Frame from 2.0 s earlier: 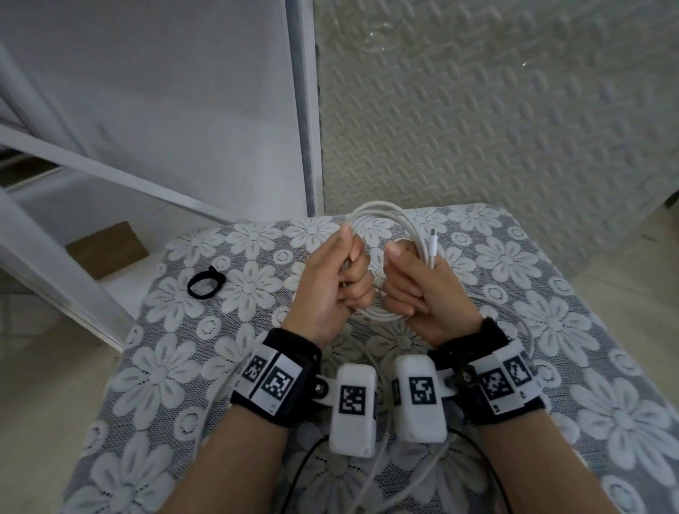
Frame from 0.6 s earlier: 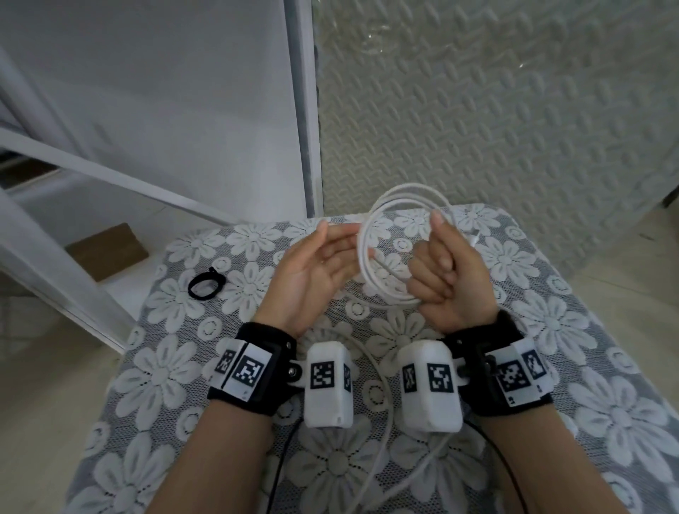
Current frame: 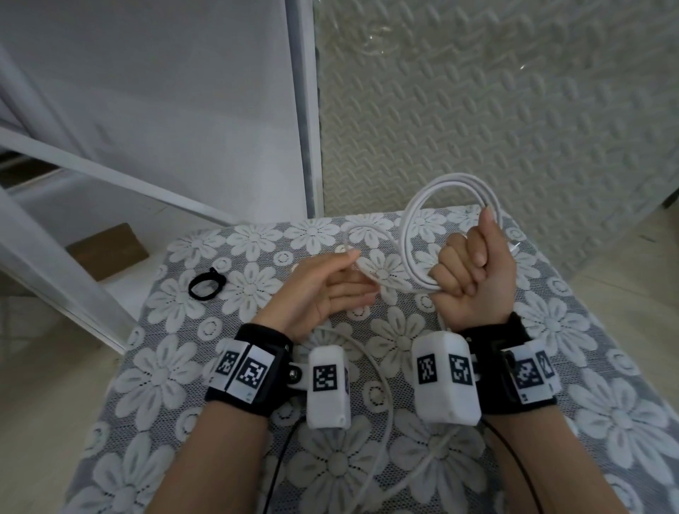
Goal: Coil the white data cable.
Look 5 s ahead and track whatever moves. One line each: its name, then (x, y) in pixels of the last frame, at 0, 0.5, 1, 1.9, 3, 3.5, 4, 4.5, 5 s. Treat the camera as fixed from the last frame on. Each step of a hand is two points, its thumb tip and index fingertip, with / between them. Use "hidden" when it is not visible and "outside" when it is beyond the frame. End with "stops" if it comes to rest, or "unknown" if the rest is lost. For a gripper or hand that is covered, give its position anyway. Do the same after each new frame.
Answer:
white data cable: (448, 231) (432, 236) (401, 250) (374, 286) (372, 289) (374, 288) (377, 289) (377, 283) (383, 275)
left hand: (361, 253)/(369, 271) (311, 219)/(327, 240) (308, 213)/(355, 217) (349, 241)/(378, 242) (364, 263)/(361, 247) (374, 265)/(377, 259) (366, 259)/(371, 270) (358, 249)/(359, 262) (357, 238)/(371, 252)
right hand: (485, 211)/(484, 263) (471, 212)/(469, 266) (439, 221)/(452, 271) (391, 248)/(414, 289) (360, 277)/(361, 254) (373, 261)/(384, 262) (382, 257)/(387, 279) (383, 245)/(389, 277) (393, 240)/(395, 264)

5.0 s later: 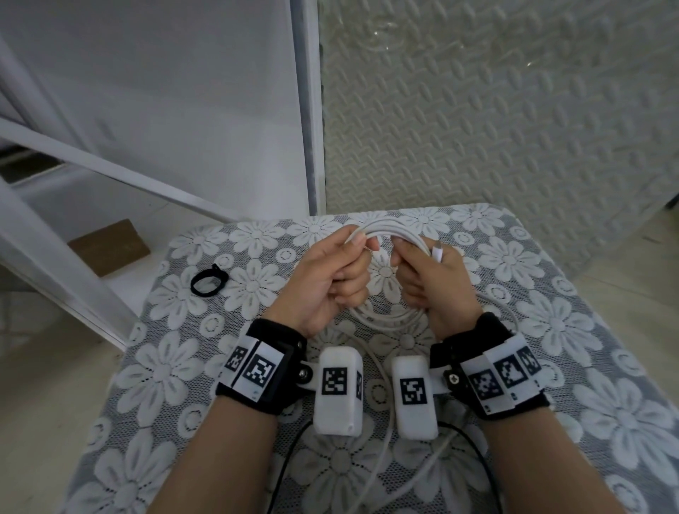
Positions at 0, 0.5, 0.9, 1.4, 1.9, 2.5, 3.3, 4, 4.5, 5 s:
white data cable: (387, 272) (432, 225) (447, 221) (432, 230) (420, 245) (392, 270) (384, 288) (383, 279) (386, 275) (413, 251)
left hand: (362, 235)/(376, 249) (363, 231)/(417, 270) (383, 260)/(407, 275) (351, 263)/(359, 248) (326, 235)/(338, 244) (330, 227)/(358, 233) (354, 228)/(385, 261) (357, 231)/(353, 266) (355, 230)/(364, 263) (314, 222)/(329, 226)
right hand: (397, 238)/(400, 262) (468, 206)/(450, 233) (485, 203)/(464, 230) (466, 207)/(451, 232) (448, 214)/(437, 238) (408, 238)/(386, 243) (386, 252)/(365, 261) (383, 247)/(383, 248) (395, 241)/(392, 246) (436, 221)/(436, 226)

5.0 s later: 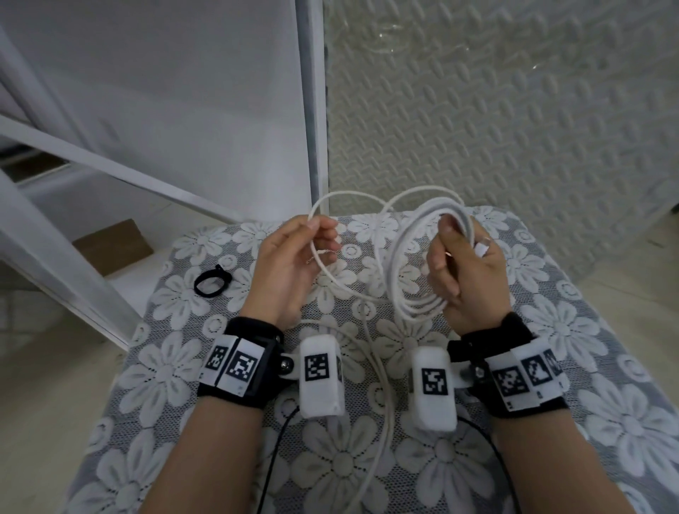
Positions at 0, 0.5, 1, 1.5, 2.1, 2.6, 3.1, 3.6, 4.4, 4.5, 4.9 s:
white data cable: (418, 253) (394, 274) (395, 270) (383, 285) (383, 286) (389, 275) (392, 275) (390, 277) (452, 236) (451, 237) (446, 239)
left hand: (319, 224)/(333, 228) (337, 234)/(360, 239) (322, 237)/(343, 242) (329, 235)/(354, 242) (355, 235)/(388, 260) (378, 247)/(379, 256) (377, 244)/(359, 272) (374, 246)/(353, 271) (392, 321)/(403, 309) (382, 311)/(391, 304) (360, 259)/(362, 242)
right hand: (441, 224)/(441, 229) (414, 237)/(407, 243) (419, 235)/(407, 250) (392, 251)/(377, 241) (394, 250)/(379, 240) (403, 244)/(390, 244) (403, 238)/(405, 227) (400, 242)/(390, 224) (473, 225)/(473, 228) (470, 227)/(471, 226) (469, 223)/(466, 225)

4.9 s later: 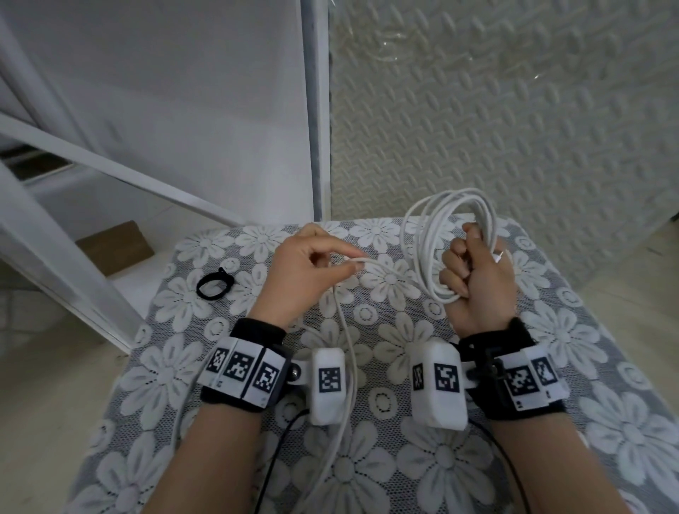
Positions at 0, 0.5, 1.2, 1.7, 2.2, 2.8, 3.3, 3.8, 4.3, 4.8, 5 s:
white data cable: (449, 245) (442, 247) (415, 265) (397, 280) (389, 293) (387, 291) (391, 296) (387, 296) (384, 295) (445, 256) (456, 252)
left hand: (362, 264)/(365, 247) (362, 259)/(375, 241) (342, 225)/(366, 230) (354, 229)/(382, 250) (397, 278)/(392, 270) (388, 273)/(372, 238) (376, 292)/(391, 287) (376, 295)/(384, 288) (370, 282)/(374, 272) (408, 322)/(414, 296) (411, 352)/(424, 330)
right hand: (471, 229)/(468, 231) (461, 231)/(462, 234) (434, 237)/(431, 240) (414, 248)/(413, 248) (399, 257)/(396, 261) (398, 256)/(396, 258) (399, 262)/(393, 250) (393, 259)/(381, 264) (382, 257)/(387, 262) (456, 229)/(475, 265) (466, 230)/(477, 264)

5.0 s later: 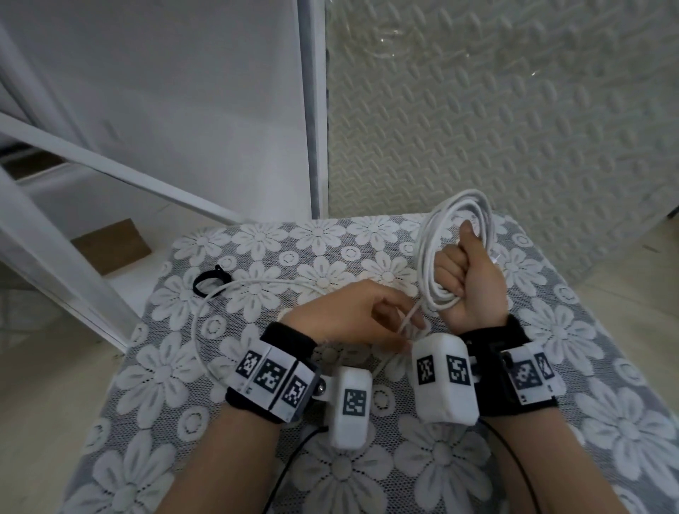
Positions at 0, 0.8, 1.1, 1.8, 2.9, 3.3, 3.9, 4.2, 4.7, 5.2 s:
white data cable: (453, 249) (451, 251) (431, 259) (401, 280) (392, 295) (393, 292) (392, 287) (390, 290) (394, 288) (395, 283)
left hand: (408, 349)/(421, 327) (354, 265)/(364, 260) (365, 244)/(374, 230) (365, 238)/(375, 248) (385, 264)/(387, 226) (392, 256)/(356, 178) (394, 260)/(395, 209) (395, 258)/(399, 256) (396, 260)/(397, 255) (404, 251)/(404, 258)
right hand: (463, 227)/(474, 261) (466, 226)/(480, 261) (442, 232)/(461, 258) (407, 245)/(430, 262) (390, 262)/(412, 269) (392, 255)/(412, 266) (397, 257)/(399, 260) (392, 258)/(394, 263) (398, 256)/(400, 265) (403, 248)/(415, 256)

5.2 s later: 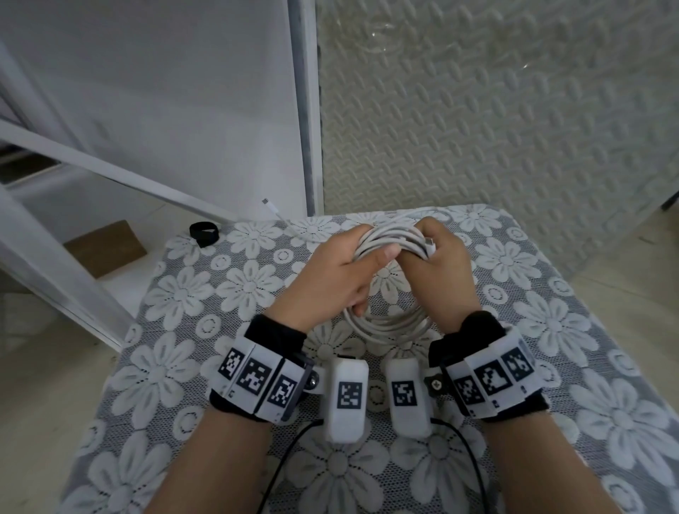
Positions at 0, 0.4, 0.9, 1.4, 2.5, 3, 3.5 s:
white data cable: (389, 279) (396, 276) (398, 276) (411, 266) (469, 265) (475, 263) (487, 274)
left hand: (397, 246)/(397, 254) (403, 244)/(405, 263) (407, 247)/(407, 259) (429, 255)/(419, 256) (390, 295)/(400, 267) (400, 282)/(386, 272) (377, 280)/(396, 272)
right hand: (396, 243)/(409, 251) (409, 236)/(432, 183) (413, 237)/(418, 225) (414, 216)/(421, 255) (461, 211)/(426, 224) (471, 212)/(442, 228) (474, 218)/(446, 226)

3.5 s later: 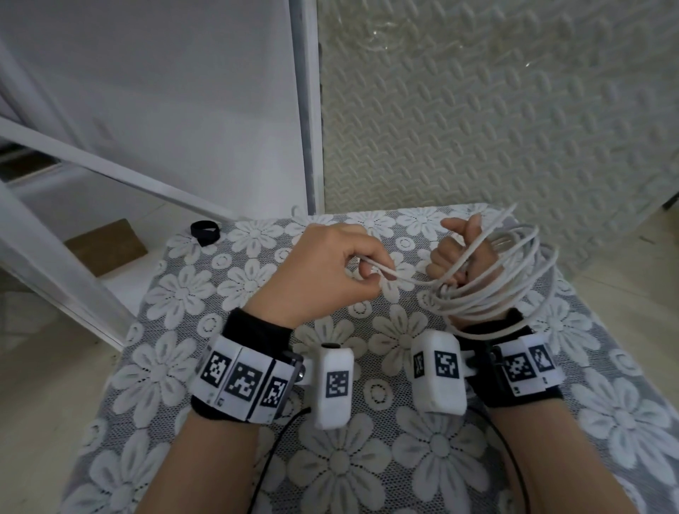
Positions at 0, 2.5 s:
white data cable: (489, 273) (442, 299)
left hand: (379, 279)/(398, 271) (428, 283)/(423, 252)

